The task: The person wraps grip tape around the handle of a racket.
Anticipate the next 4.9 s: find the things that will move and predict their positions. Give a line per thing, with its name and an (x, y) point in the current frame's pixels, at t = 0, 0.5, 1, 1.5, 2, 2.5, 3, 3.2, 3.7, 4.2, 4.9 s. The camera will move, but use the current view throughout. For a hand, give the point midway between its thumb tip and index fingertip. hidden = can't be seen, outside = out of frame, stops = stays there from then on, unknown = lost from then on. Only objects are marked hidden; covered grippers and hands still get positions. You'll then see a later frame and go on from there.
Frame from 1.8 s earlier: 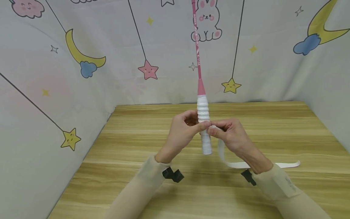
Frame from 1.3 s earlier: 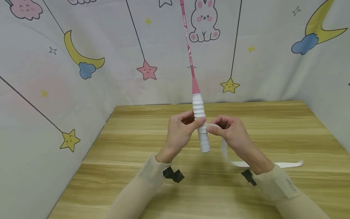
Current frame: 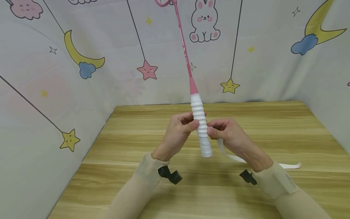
pink badminton racket: (193, 85) (197, 84) (198, 85) (204, 84) (202, 84) (200, 84) (197, 84) (194, 84) (193, 83) (194, 85) (201, 81)

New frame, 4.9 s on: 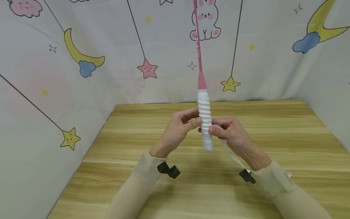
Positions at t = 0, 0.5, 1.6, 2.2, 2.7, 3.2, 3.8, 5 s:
pink badminton racket: (202, 80) (209, 78) (197, 82) (197, 82) (197, 81) (198, 79) (198, 79) (205, 76)
white grip tape: (232, 158) (233, 157) (216, 127) (237, 157) (235, 163) (234, 163) (225, 166) (221, 162)

